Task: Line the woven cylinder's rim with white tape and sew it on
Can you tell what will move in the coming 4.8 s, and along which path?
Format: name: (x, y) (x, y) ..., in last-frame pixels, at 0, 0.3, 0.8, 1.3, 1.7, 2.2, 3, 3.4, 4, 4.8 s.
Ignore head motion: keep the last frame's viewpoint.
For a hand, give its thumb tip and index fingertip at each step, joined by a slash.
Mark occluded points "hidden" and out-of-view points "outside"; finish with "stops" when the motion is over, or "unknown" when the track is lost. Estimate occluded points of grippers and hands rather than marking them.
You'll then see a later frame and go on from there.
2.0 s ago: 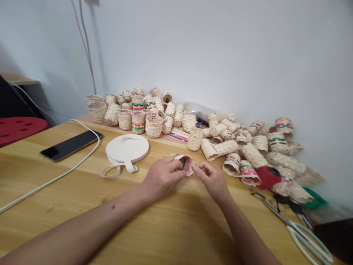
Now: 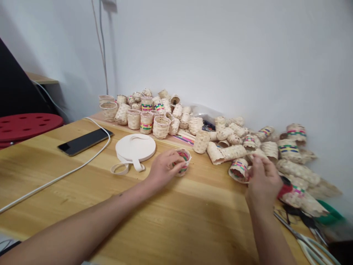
woven cylinder with colored stripes and white-taped rim: (183, 161) (189, 173) (188, 170) (188, 170) (188, 170) (189, 170) (186, 160) stops
sewing needle with thread: (252, 157) (239, 160) (217, 166) (196, 171) stops
left hand: (185, 163)/(186, 165) (188, 169)/(194, 170) (188, 169)/(189, 171) (187, 170)/(191, 170) (188, 170)/(191, 171) (188, 171)/(191, 172) (190, 172)/(192, 172) (189, 171)/(192, 170) (191, 173)/(191, 174) (191, 176)/(192, 177)
right hand: (253, 158)/(252, 157) (203, 174)/(199, 165) (206, 172)/(200, 163) (199, 173)/(196, 173) (199, 173)/(195, 171) (199, 174)/(194, 172) (195, 174)/(193, 176) (195, 174)/(192, 174) (195, 174)/(194, 177) (198, 174)/(196, 174)

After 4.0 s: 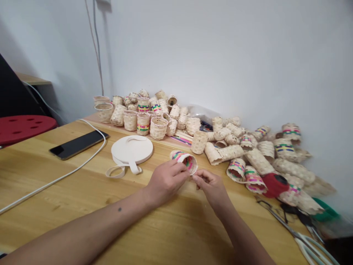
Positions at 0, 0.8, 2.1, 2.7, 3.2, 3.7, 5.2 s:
woven cylinder with colored stripes and white-taped rim: (185, 161) (186, 161) (191, 180) (195, 205) (195, 203) (193, 204) (190, 184)
sewing needle with thread: (191, 176) (192, 174) hidden (226, 168) (217, 174) (208, 180) hidden
left hand: (188, 175)/(189, 176) (188, 178)/(190, 178) (197, 191)/(192, 196) (201, 199)/(198, 202) (199, 196)/(196, 201) (198, 197)/(195, 200) (190, 181)/(198, 170)
right hand: (193, 176)/(192, 179) (196, 176)/(194, 176) (202, 173)/(202, 181) (223, 166)/(223, 166) (216, 174)/(216, 173) (210, 174)/(211, 183) (199, 185)/(197, 189)

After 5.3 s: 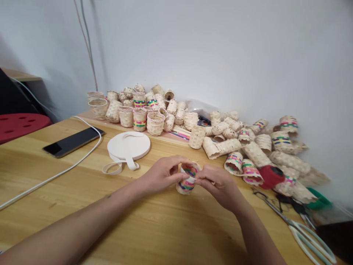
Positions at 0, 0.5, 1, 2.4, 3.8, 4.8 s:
woven cylinder with colored stripes and white-taped rim: (188, 179) (187, 162) (187, 161) (195, 181) (189, 184) (191, 192)
sewing needle with thread: hidden (203, 166) (197, 172) hidden hidden (200, 184)
left hand: (189, 177)/(195, 167) (186, 173)/(186, 175) (187, 175)/(185, 177) (190, 188)/(193, 193) (192, 183)/(193, 187) (192, 191)/(191, 192)
right hand: (195, 180)/(194, 184) (208, 170)/(201, 167) (204, 171)/(198, 174) (200, 181)/(196, 190) (200, 177)/(197, 180) (201, 181)/(198, 183)

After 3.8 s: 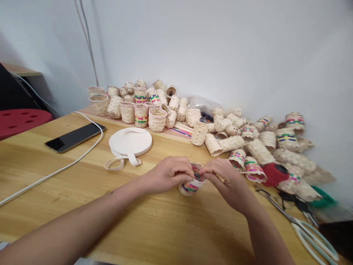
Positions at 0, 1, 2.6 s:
woven cylinder with colored stripes and white-taped rim: (191, 180) (194, 189) (183, 146)
left hand: (195, 180)/(195, 184) (195, 187)/(194, 189) (182, 155)/(184, 156)

